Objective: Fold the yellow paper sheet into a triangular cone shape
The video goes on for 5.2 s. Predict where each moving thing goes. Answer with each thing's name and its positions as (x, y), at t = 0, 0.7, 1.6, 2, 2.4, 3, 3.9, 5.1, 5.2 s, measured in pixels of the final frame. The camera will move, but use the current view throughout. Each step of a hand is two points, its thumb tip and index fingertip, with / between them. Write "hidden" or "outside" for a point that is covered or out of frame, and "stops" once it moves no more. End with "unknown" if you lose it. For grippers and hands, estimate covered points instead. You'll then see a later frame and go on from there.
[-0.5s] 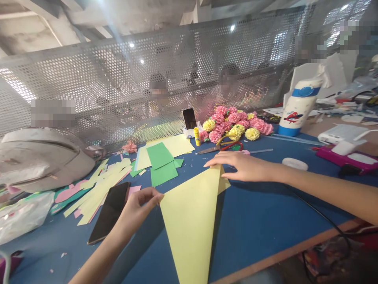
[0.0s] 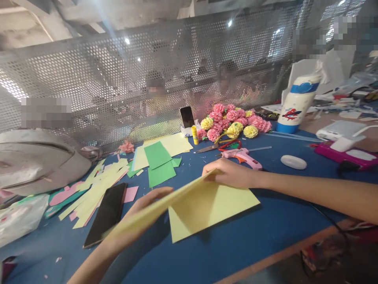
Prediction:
large yellow paper sheet: (192, 205) (193, 218) (201, 228) (197, 226) (197, 221) (203, 216) (197, 227) (213, 240) (217, 233)
left hand: (166, 207)/(170, 195) (168, 208)/(174, 213) (184, 211)/(180, 206) (197, 200)/(200, 195) (199, 183)/(194, 195) (155, 210)/(151, 220) (192, 189)/(183, 207) (186, 171)/(199, 174) (190, 177)/(196, 168)
right hand: (206, 179)/(206, 184) (215, 186)/(211, 196) (223, 191)/(225, 184) (212, 183)/(215, 186) (214, 177)/(218, 179) (221, 170)/(226, 173) (202, 178)/(208, 182) (189, 184)/(182, 180) (190, 183)/(185, 179)

